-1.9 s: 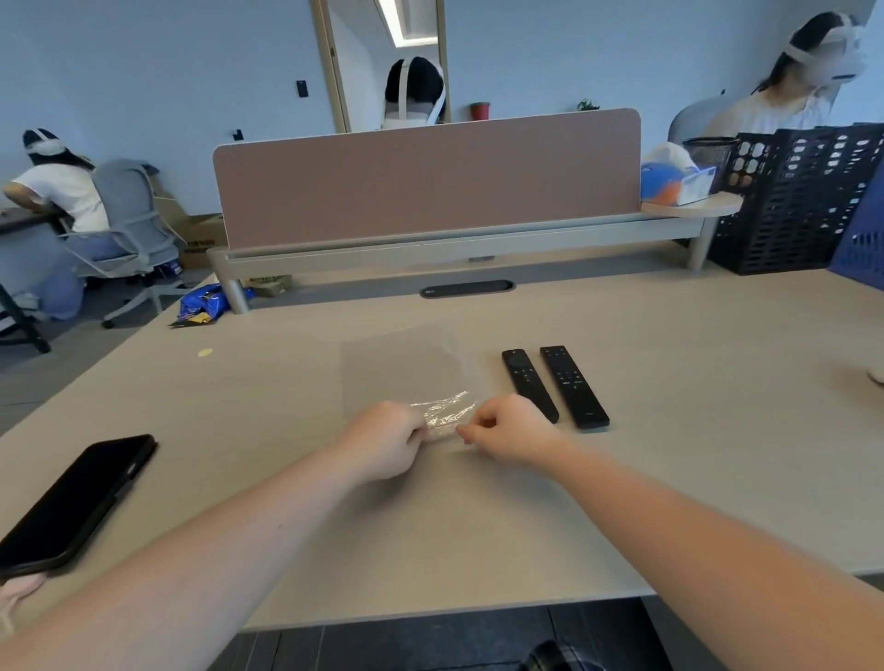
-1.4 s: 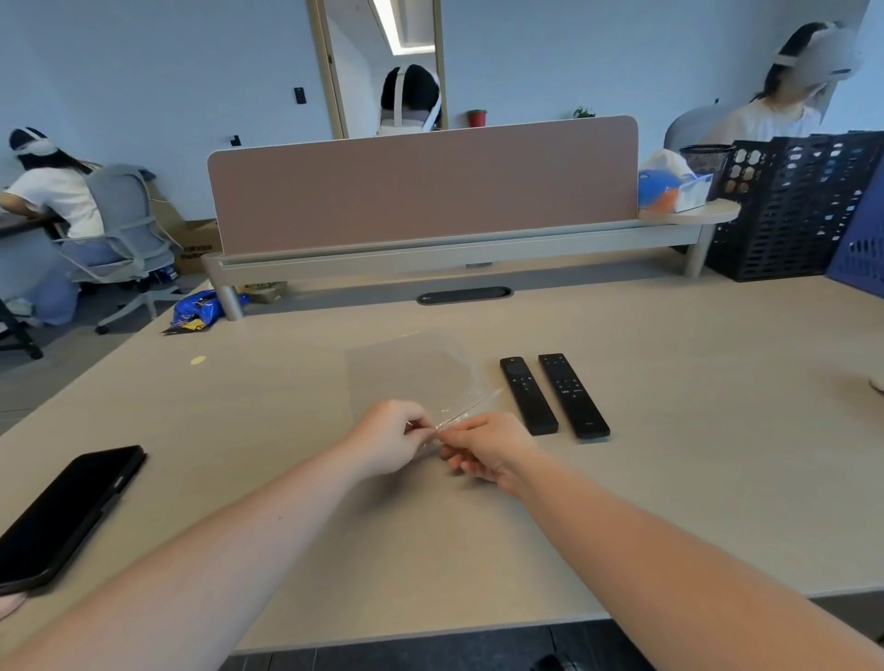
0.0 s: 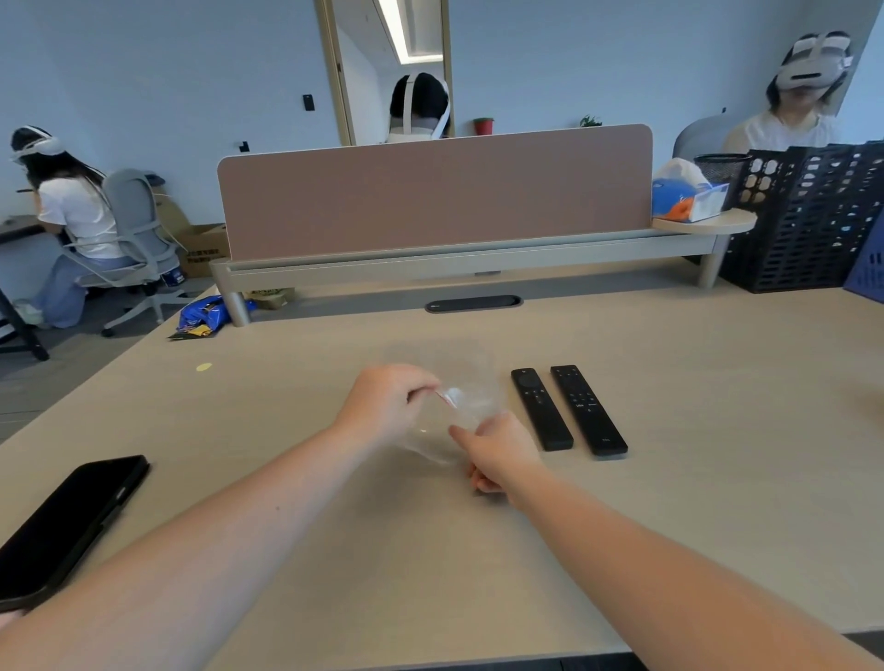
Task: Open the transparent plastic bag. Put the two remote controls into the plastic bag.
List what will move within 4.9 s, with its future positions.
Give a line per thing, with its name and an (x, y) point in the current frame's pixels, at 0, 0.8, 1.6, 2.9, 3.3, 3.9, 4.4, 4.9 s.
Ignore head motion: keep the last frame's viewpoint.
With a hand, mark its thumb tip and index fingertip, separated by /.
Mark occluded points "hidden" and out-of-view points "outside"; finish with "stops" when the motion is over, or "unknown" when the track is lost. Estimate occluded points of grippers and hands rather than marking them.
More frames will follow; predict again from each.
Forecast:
shorter black remote control: (541, 408) (541, 408) (521, 402) (435, 419) (419, 427) (429, 400) stops
left hand: (429, 386)/(439, 385) (377, 384)/(380, 392) (408, 404)/(402, 414) (427, 411)/(426, 420) (418, 418)/(418, 425) (415, 426)/(421, 433) (420, 423)/(420, 431) (424, 430)/(424, 440)
right hand: (456, 435)/(472, 449) (460, 448)/(477, 446) (537, 421)/(535, 415) (436, 445)/(448, 435) (418, 464)/(436, 445) (425, 430)/(441, 425) (450, 434)/(460, 443) (587, 423)/(591, 408)

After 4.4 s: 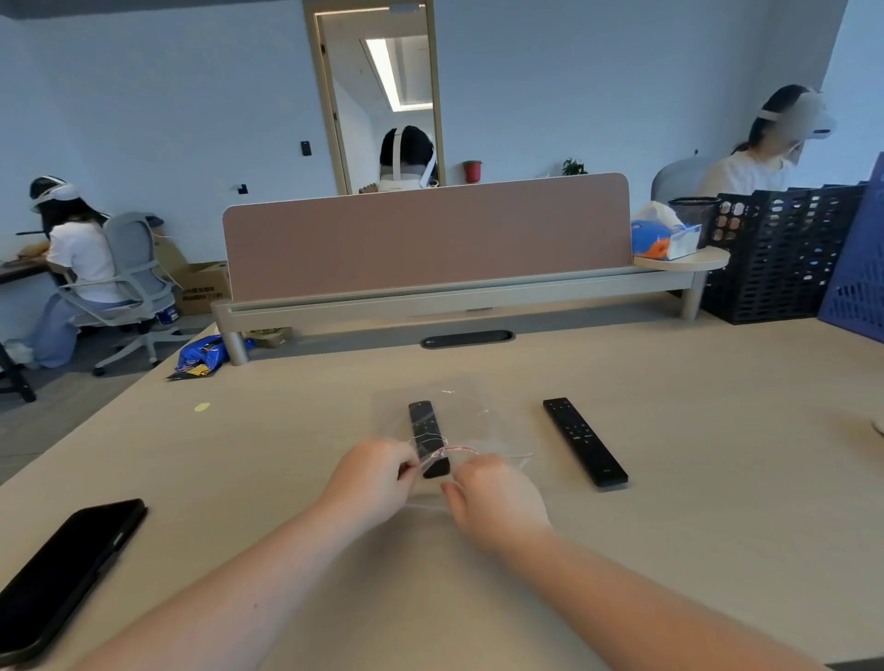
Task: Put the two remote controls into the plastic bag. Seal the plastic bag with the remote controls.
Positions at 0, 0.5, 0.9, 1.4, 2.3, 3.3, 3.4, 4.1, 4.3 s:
transparent zip plastic bag: (447, 432) (450, 441) (451, 446) (453, 441) (443, 441) (432, 439) stops
longer black remote control: (584, 441) (576, 428) (520, 418) (498, 523) (476, 464) (450, 438) stops
left hand: (418, 460)/(418, 467) (422, 466)/(422, 477) (417, 459)/(420, 471) (423, 453)/(421, 463) (418, 457)/(421, 464) (422, 482)/(418, 482) (435, 508)/(416, 498) (469, 502)/(451, 515) (474, 497)/(459, 517)
right hand: (448, 470)/(458, 478) (581, 455)/(584, 441) (531, 438)/(522, 417) (513, 531)/(505, 529) (487, 505)/(490, 485) (504, 459)/(495, 449) (526, 470)/(500, 440) (509, 482)/(517, 493) (510, 487)/(514, 494)

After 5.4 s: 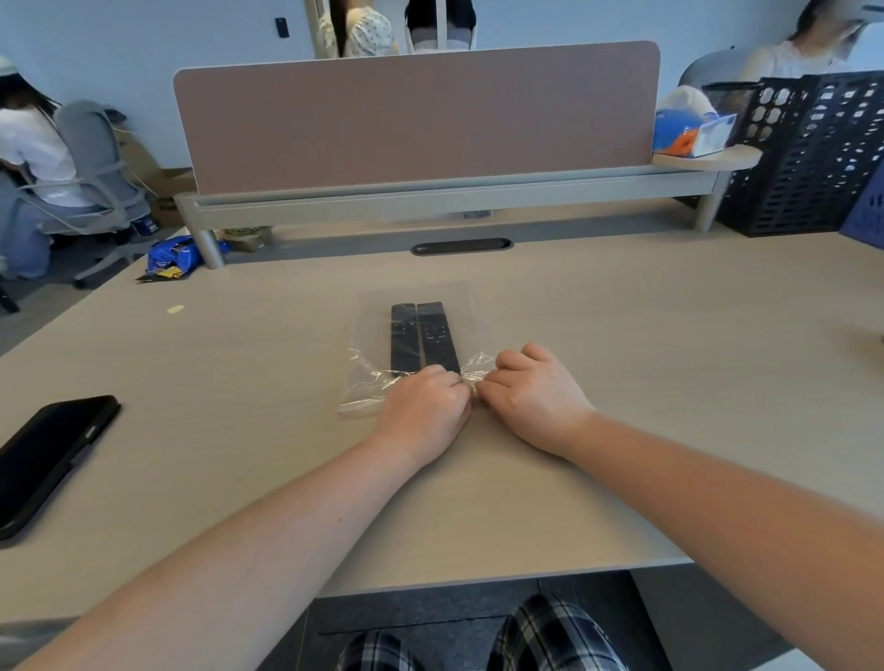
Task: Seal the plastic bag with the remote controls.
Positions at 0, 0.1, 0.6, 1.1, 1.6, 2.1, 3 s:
left hand: (468, 393)/(448, 416) (467, 395)/(448, 418) (452, 418)/(446, 419) (456, 391)/(439, 411) (453, 393)/(439, 413) (406, 397)/(393, 419) (343, 428)/(328, 439)
right hand: (500, 383)/(506, 401) (508, 383)/(508, 404) (504, 384)/(508, 407) (510, 379)/(502, 393) (497, 378)/(499, 401) (508, 382)/(505, 404) (528, 409)/(520, 407)

